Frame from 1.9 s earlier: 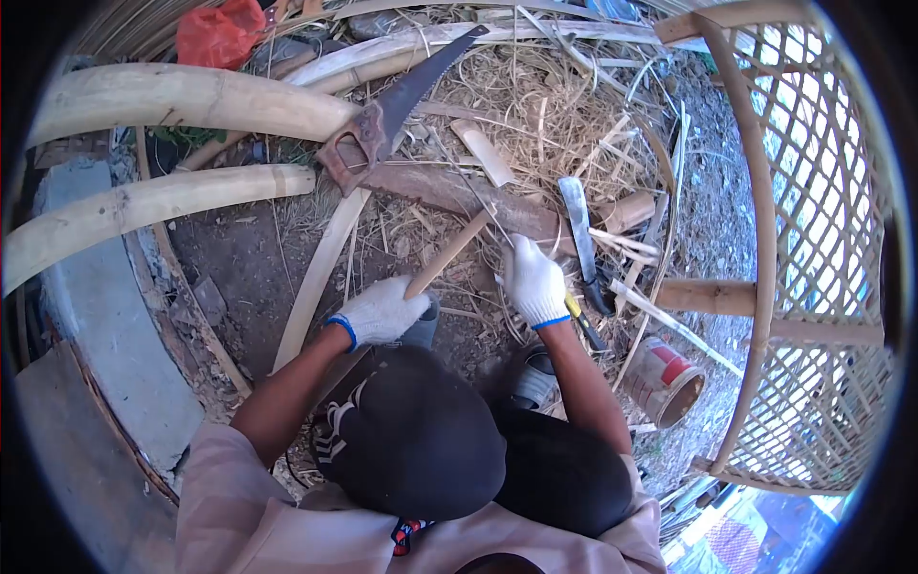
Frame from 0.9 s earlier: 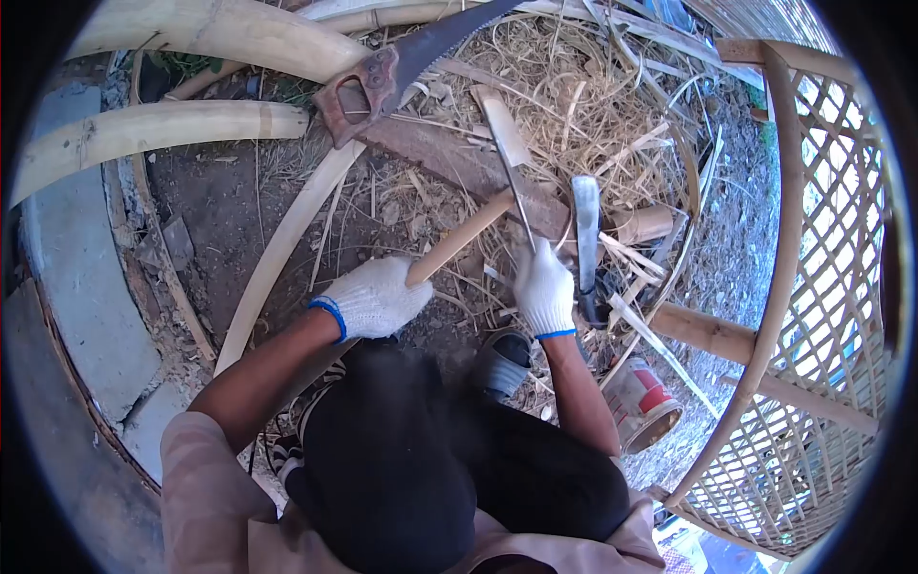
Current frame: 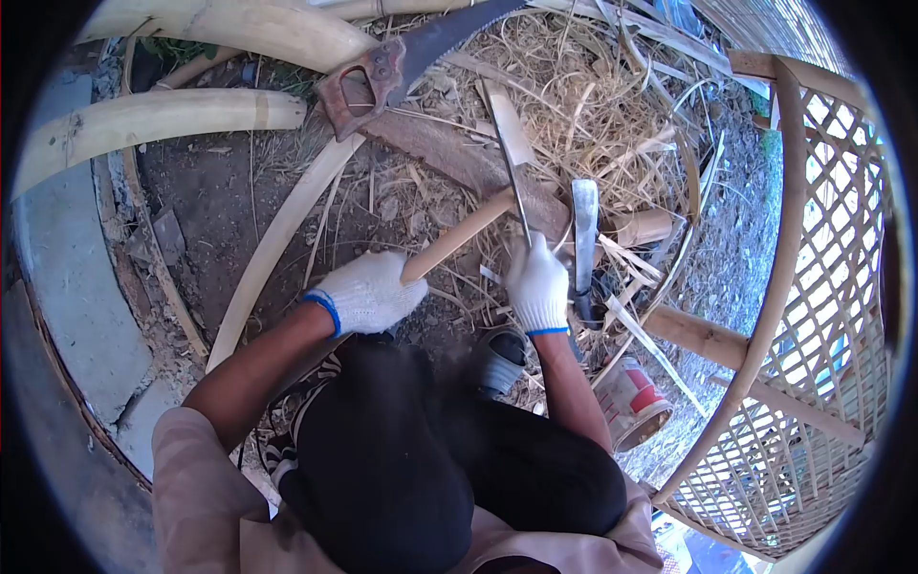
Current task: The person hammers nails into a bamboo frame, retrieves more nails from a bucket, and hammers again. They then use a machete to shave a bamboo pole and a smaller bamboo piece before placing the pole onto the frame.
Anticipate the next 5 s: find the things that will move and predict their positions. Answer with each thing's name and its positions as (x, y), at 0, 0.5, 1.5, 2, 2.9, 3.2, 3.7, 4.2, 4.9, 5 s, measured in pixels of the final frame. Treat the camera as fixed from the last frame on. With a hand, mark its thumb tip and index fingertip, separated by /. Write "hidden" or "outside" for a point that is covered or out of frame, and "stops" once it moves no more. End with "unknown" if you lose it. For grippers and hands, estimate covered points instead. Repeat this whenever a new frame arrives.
dark pointed machete: (512, 178) (528, 178) (520, 184) (522, 183) (521, 184) (598, 190) (565, 179) (530, 189) (550, 193) (582, 197)
right hand: (519, 242)/(528, 246) (529, 243)/(535, 244) (527, 250)/(534, 253) (524, 246)/(530, 245) (525, 248)/(533, 248) (541, 254)/(541, 249) (537, 249)/(540, 245) (529, 250)/(536, 258) (539, 261)/(541, 266) (534, 260)/(538, 266)

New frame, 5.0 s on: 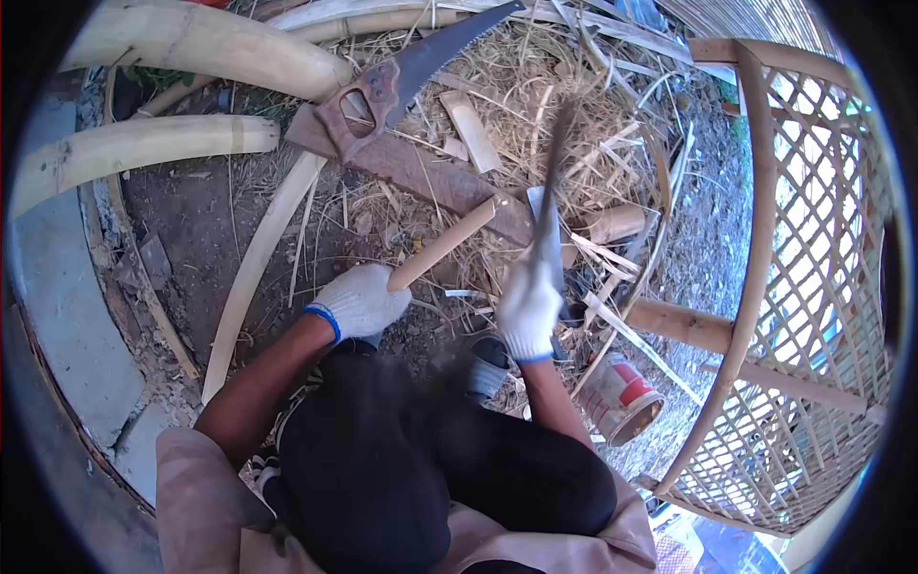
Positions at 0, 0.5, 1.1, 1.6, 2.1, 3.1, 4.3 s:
flat bamboo slat with pointed tip: (402, 277) (402, 279) (403, 280) (393, 279) (343, 268) (335, 225) (370, 259)
dark pointed machete: (549, 198) (499, 215) (527, 202) (502, 207) (518, 221) (515, 218) (507, 210)
left hand: (403, 292)/(385, 297) (406, 295)/(386, 298) (405, 295)/(387, 297) (409, 287)/(376, 280) (395, 271)/(370, 257) (428, 236)/(419, 215) (439, 255)/(435, 237)
right hand: (506, 263)/(512, 268) (501, 269)/(512, 270) (505, 270)/(512, 274) (510, 264)/(512, 271) (526, 283)/(531, 283) (523, 280)/(524, 280) (514, 267)/(515, 269)

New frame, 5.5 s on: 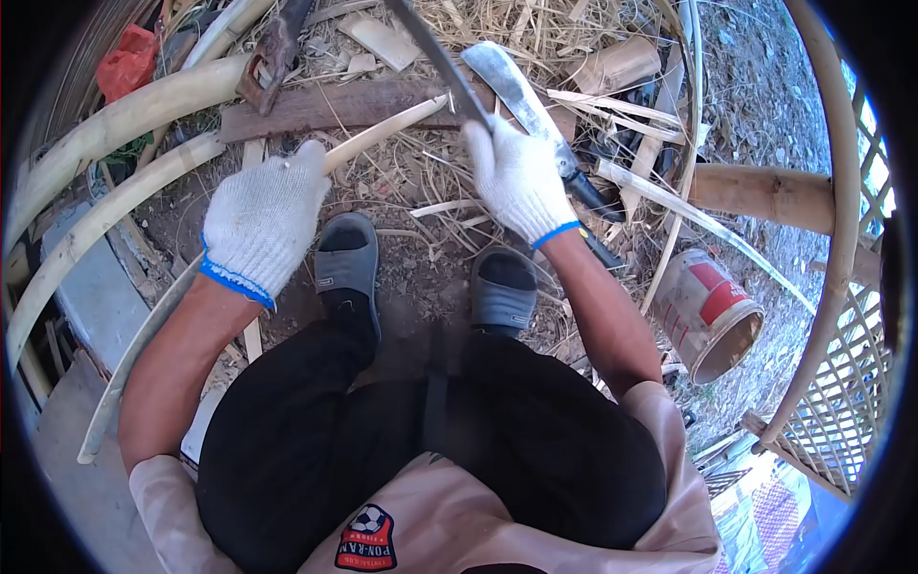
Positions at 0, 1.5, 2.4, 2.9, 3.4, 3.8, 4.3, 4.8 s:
flat bamboo slat with pointed tip: (241, 225) (254, 237) (259, 247) (261, 245) (244, 234) (254, 248) (260, 251) (265, 254)
dark pointed machete: (448, 72) (427, 92) (425, 99) (445, 107) (436, 93) (435, 98) (440, 104) (449, 104)
left hand: (323, 180)/(305, 168) (325, 201)/(305, 191) (329, 205)/(308, 196) (329, 207)/(307, 201) (327, 189)/(309, 178) (332, 194)/(315, 186) stops
right hand: (469, 132)/(484, 143) (468, 155)/(482, 158) (468, 159)/(487, 164) (468, 162)/(483, 164) (478, 153)/(493, 159) (476, 160)/(490, 157) (478, 157)/(492, 156) (488, 164)/(503, 170)

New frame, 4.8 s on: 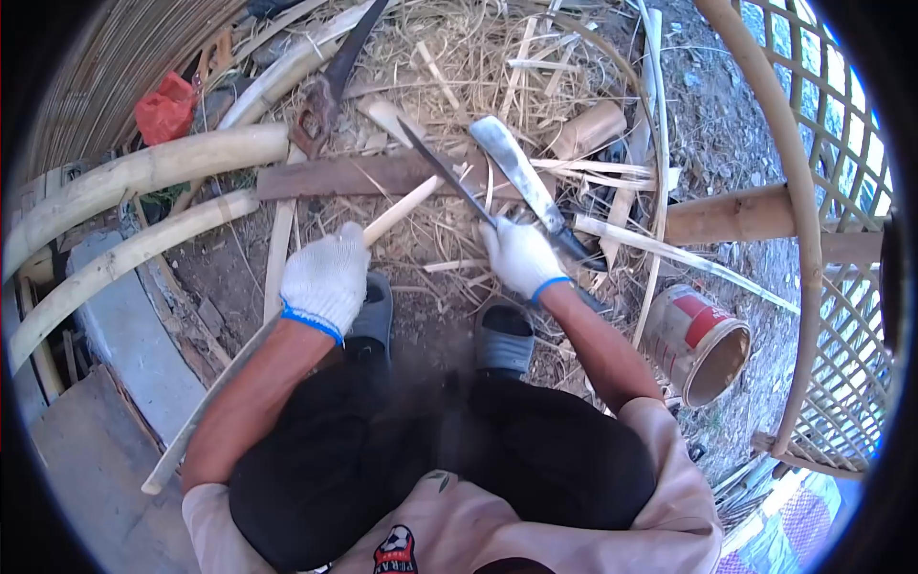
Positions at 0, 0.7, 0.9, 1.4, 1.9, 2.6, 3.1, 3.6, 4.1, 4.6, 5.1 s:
flat bamboo slat with pointed tip: (301, 296) (302, 298) (307, 296) (312, 291) (331, 284) (316, 273) stops
dark pointed machete: (450, 178) (458, 193) (460, 162) (458, 195) (470, 182) (448, 177) stops
left hand: (361, 249)/(343, 243) (362, 256)/(343, 250) (364, 261)/(344, 255) (362, 262)/(340, 256) (366, 267)/(356, 267) (360, 254)/(348, 241) stops
right hand: (484, 227)/(497, 232) (496, 241)/(508, 241) (493, 232)/(504, 233) (496, 244)/(509, 234) (509, 237)/(516, 234) (489, 233)/(501, 234) (489, 229)/(502, 231) (493, 229)/(504, 230) (488, 228)/(500, 227) stops

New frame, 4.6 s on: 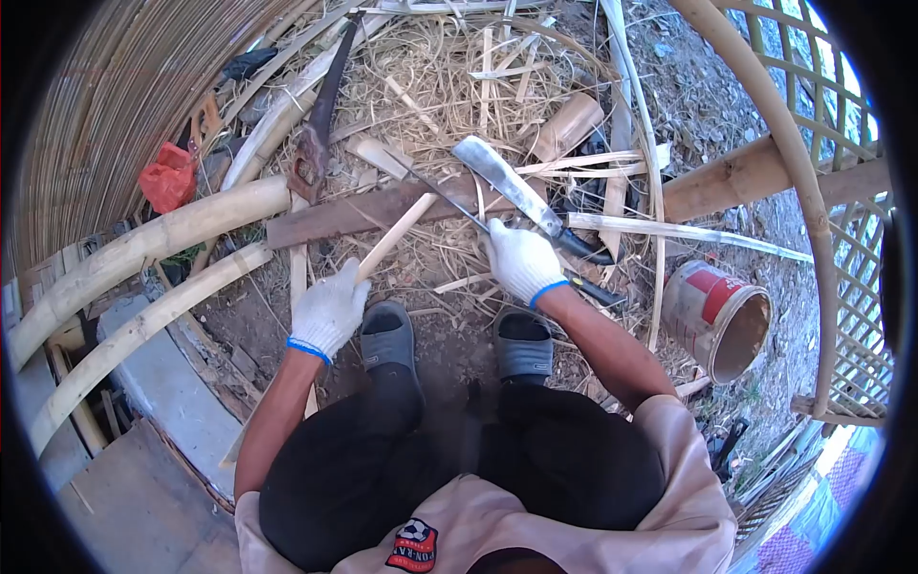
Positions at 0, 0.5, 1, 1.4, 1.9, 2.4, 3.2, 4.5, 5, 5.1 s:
flat bamboo slat with pointed tip: (330, 309) (330, 308) (333, 308) (350, 298) (369, 297) (367, 290) (296, 304) (298, 296) stops
dark pointed machete: (443, 195) (439, 196) (445, 201) (465, 191) (477, 182) (479, 182) (427, 158) (422, 153) (425, 177) (421, 161)
left hand: (364, 281)/(352, 272) (365, 284)/(352, 273) (367, 284)/(353, 275) (373, 290)/(368, 291) (373, 285)/(379, 297) (375, 285)/(372, 292) (363, 261)/(348, 259) stops
right hand: (486, 239)/(497, 237) (484, 241)/(494, 238) (481, 239)/(492, 235) (499, 236)/(506, 238) (508, 237)/(512, 236) (510, 239)/(515, 237) (465, 218)/(478, 220) stops

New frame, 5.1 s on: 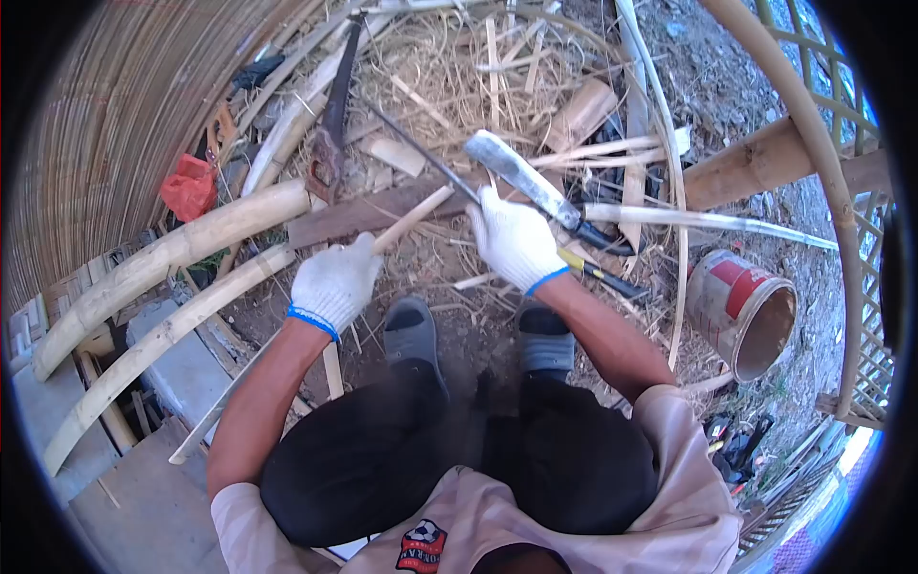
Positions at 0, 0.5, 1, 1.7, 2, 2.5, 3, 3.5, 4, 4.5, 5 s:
flat bamboo slat with pointed tip: (313, 297) (313, 300) (315, 299) (367, 272) (372, 269) (314, 315) (283, 329) (274, 325) (265, 291) (127, 275) (129, 307)
dark pointed machete: (430, 159) (445, 180) (445, 165) (456, 185) (457, 184) (485, 200) (411, 211) (431, 199) (481, 205) (421, 153) (289, 246)
left hand: (375, 259)/(361, 254) (374, 260)/(359, 254) (374, 261)/(359, 254) (373, 267)/(380, 266) (371, 267)/(382, 270) (370, 279)/(346, 260) (368, 271)/(340, 245) (366, 260)/(337, 235) (313, 250)/(279, 243) (103, 244)/(107, 226) (43, 338)/(43, 311)
right hand: (478, 218)/(488, 217) (483, 219)/(497, 217) (487, 218)/(499, 214) (493, 224)/(504, 224) (493, 226)/(504, 225) (504, 233)/(506, 216) (477, 251)/(481, 247) (493, 246)/(495, 242) (497, 240)/(506, 235) (473, 245)/(471, 239) (373, 316)/(378, 296)

